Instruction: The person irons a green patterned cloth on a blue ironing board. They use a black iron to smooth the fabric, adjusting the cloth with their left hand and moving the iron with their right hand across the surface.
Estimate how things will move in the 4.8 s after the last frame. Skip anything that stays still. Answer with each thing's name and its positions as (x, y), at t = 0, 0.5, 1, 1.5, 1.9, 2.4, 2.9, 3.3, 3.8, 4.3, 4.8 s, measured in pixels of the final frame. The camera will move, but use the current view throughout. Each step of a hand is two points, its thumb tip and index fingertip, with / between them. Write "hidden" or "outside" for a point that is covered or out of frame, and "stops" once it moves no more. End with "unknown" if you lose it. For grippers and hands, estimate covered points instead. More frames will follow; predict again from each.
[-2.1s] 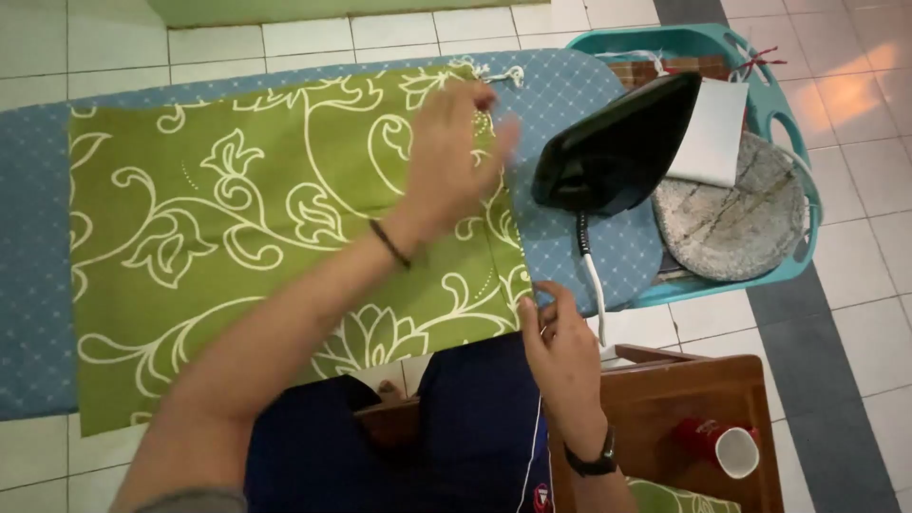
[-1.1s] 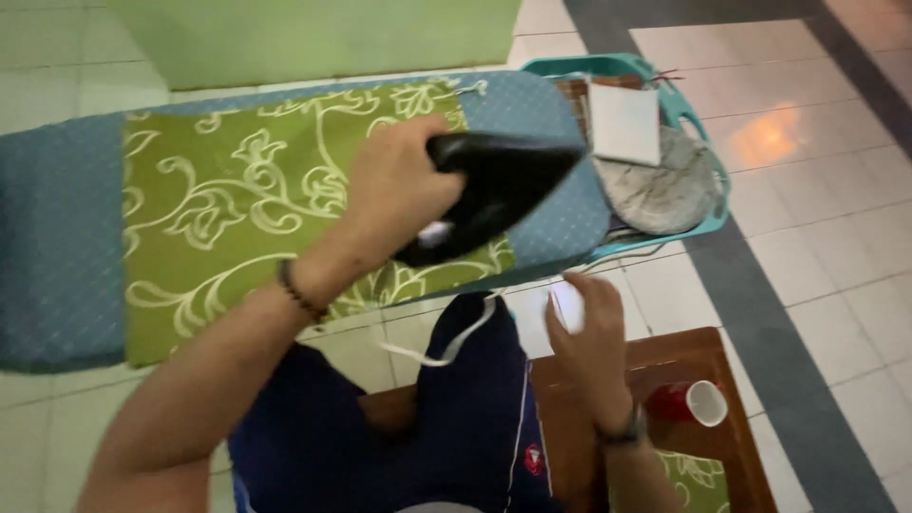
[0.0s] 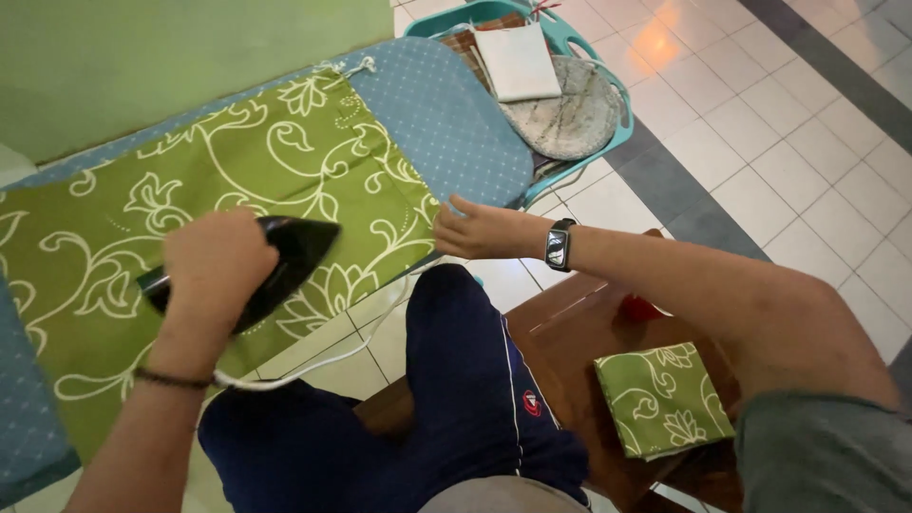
black clothes iron: (249, 268) (236, 275) (264, 262) (235, 282) (304, 251) (226, 307) (289, 279) (145, 349) (320, 245) (119, 337) (293, 208)
left hand: (266, 258)/(244, 256) (250, 249)/(230, 264) (278, 239)/(260, 257) (243, 260)/(218, 284) (311, 233)/(302, 235) (248, 291)/(226, 288) (301, 250)/(301, 261) (179, 329)/(146, 324) (339, 208)/(344, 218) (143, 316)/(119, 323) (299, 168)/(307, 180)
right hand: (451, 228)/(435, 233) (457, 234)/(439, 228) (447, 253)/(438, 221) (441, 252)/(432, 226) (447, 253)/(434, 223) (450, 239)/(441, 219) (455, 230)/(443, 212) (425, 190)/(448, 203) (422, 175)/(453, 183) (418, 179)/(447, 188) (425, 172)/(452, 181)

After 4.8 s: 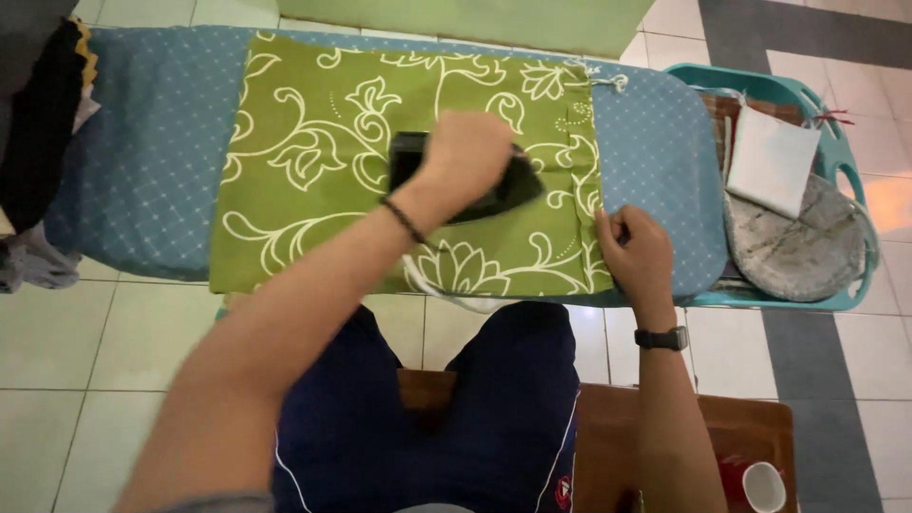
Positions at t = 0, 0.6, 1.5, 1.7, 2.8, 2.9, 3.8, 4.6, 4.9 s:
black clothes iron: (463, 180) (371, 164) (339, 151) (480, 145) (431, 130) (365, 129) (386, 107) (441, 88) (237, 71)
left hand: (489, 146)/(488, 160) (398, 133)/(379, 146) (368, 115)/(348, 131) (517, 106)/(504, 139) (463, 94)/(457, 106) (390, 91)/(378, 102) (413, 74)/(402, 83) (467, 54)/(463, 67) (245, 42)/(237, 39)
right hand: (598, 216)/(617, 240) (593, 218)/(589, 190) (597, 217)/(590, 188) (602, 215)/(596, 187) (601, 221)/(591, 192) (600, 220)/(592, 191) (595, 222)/(589, 195) (599, 226)/(593, 197) (592, 231)/(585, 201)

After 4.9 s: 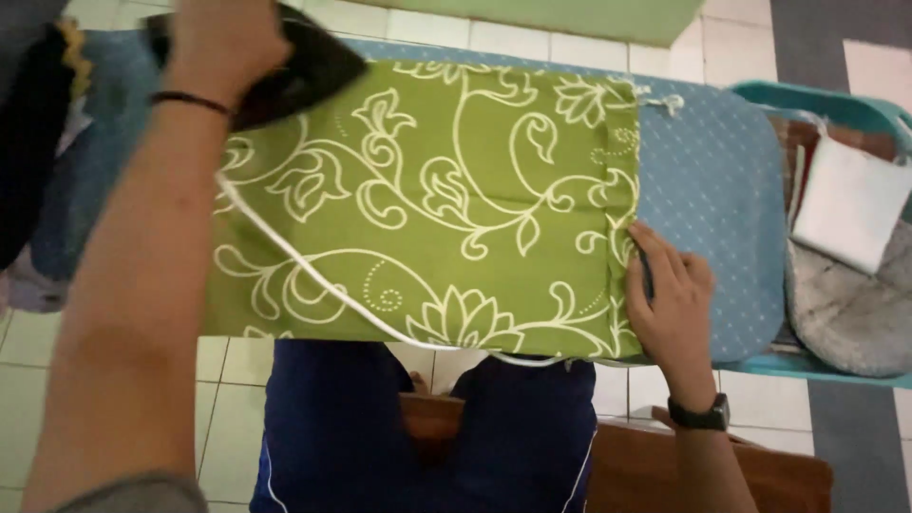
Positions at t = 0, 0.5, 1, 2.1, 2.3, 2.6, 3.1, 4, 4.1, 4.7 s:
black clothes iron: (259, 64) (527, 78) (318, 78) (437, 125) (523, 140) (444, 131) (511, 155) (524, 183) (532, 182) (355, 195)
left hand: (268, 34)/(259, 29) (566, 26)/(559, 57) (346, 48)/(329, 43) (470, 92)/(463, 102) (570, 99)/(564, 118) (482, 108)/(469, 124) (551, 121)/(537, 136) (568, 151)/(552, 169) (570, 157)/(569, 165) (380, 179)/(365, 179)
right hand: (635, 265)/(629, 231) (632, 264)/(628, 228) (631, 260)/(628, 225) (645, 251)/(641, 214) (651, 247)/(647, 211) (643, 247)/(641, 211) (640, 252)/(636, 218) (632, 255)/(649, 223) stops

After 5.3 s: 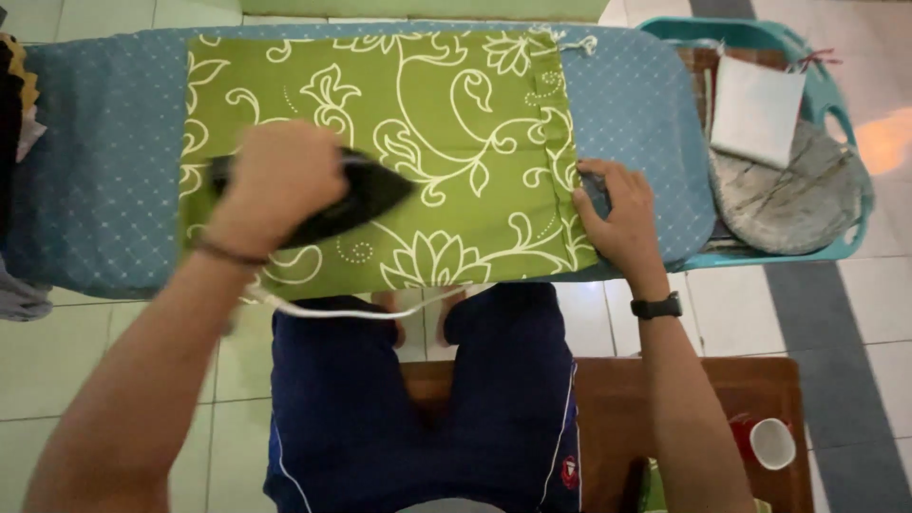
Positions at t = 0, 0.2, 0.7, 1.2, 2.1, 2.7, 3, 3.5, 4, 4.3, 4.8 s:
black clothes iron: (311, 192) (255, 201) (442, 207) (352, 229) (350, 259) (227, 238) (365, 218) (303, 201) (461, 166) (373, 162) (424, 147)
left hand: (330, 177)/(315, 179) (280, 177)/(262, 186) (471, 173)/(471, 187) (372, 206)/(369, 218) (375, 243)/(370, 250) (252, 218)/(234, 225) (395, 188)/(375, 207) (329, 178)/(315, 187) (497, 136)/(480, 156) (403, 133)/(389, 142) (455, 120)/(434, 129)

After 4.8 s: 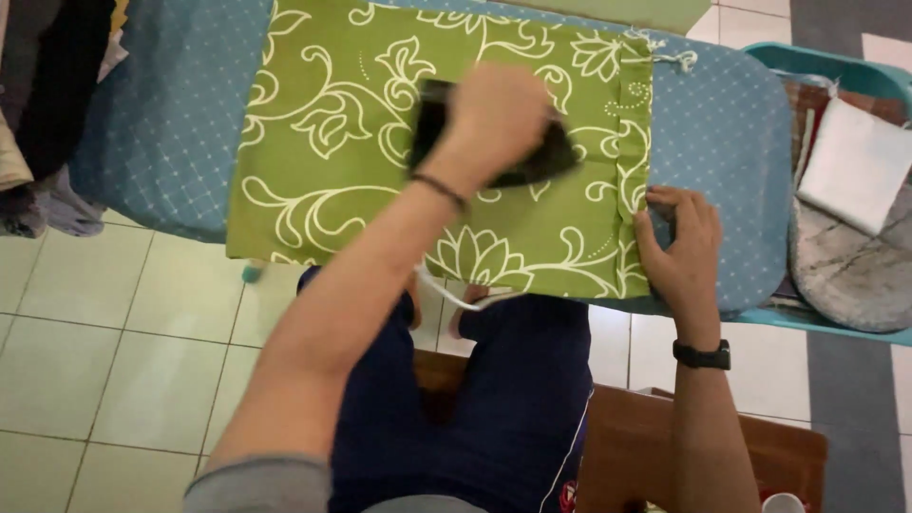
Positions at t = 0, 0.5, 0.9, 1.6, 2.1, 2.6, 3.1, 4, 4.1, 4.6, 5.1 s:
black clothes iron: (490, 137) (292, 108) (521, 124) (453, 97) (378, 76) (533, 99) (357, 70) (332, 58) (363, 60) (470, 62) (469, 70)
left hand: (528, 116)/(505, 120) (307, 85)/(304, 74) (564, 109)/(544, 104) (487, 66)/(465, 77) (407, 46)/(394, 50) (573, 64)/(566, 82) (375, 41)/(369, 52) (352, 26)/(343, 32) (383, 29)/(378, 39) (500, 26)/(493, 37) (492, 39)/(491, 50)
right hand: (643, 215)/(649, 204) (638, 216)/(643, 204) (641, 214)/(646, 204) (644, 214)/(648, 203) (643, 216)/(645, 205) (632, 228)/(639, 212) (630, 231)/(632, 218) (630, 235)/(635, 225) stops

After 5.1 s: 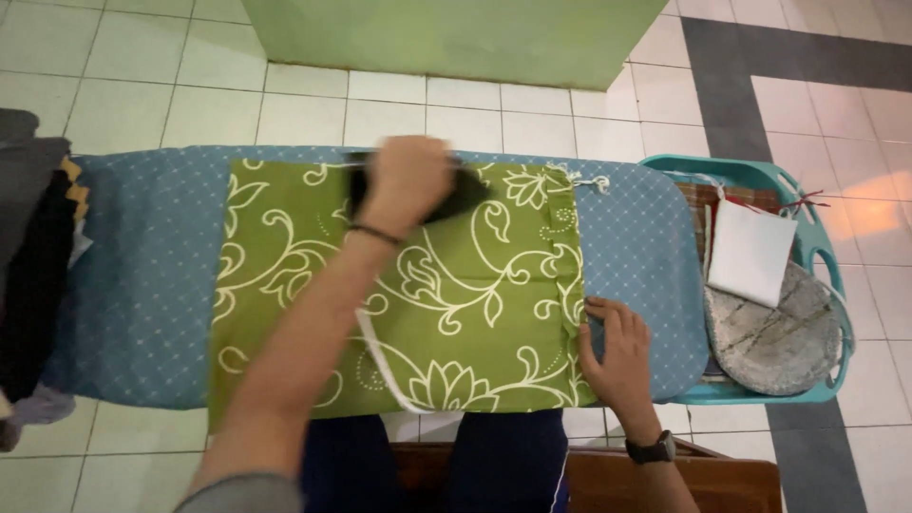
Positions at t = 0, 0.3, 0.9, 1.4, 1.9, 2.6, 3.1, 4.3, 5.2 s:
black clothes iron: (415, 190) (445, 197) (442, 220) (316, 245) (451, 245) (477, 268) (304, 286) (482, 301) (479, 319)
left hand: (432, 163)/(432, 171) (470, 173)/(465, 180) (466, 202)/(464, 212) (329, 224)/(325, 233) (478, 223)/(476, 238) (500, 250)/(500, 259) (325, 271)/(311, 267) (509, 278)/(508, 289) (513, 296)/(513, 310)
right hand: (577, 327)/(584, 313) (577, 326)/(584, 311) (583, 325)/(589, 312) (579, 326)/(584, 312) (586, 318)/(589, 305) (581, 318)/(585, 301) (574, 315)/(576, 294) (584, 310)/(588, 305) (589, 312)/(595, 307)

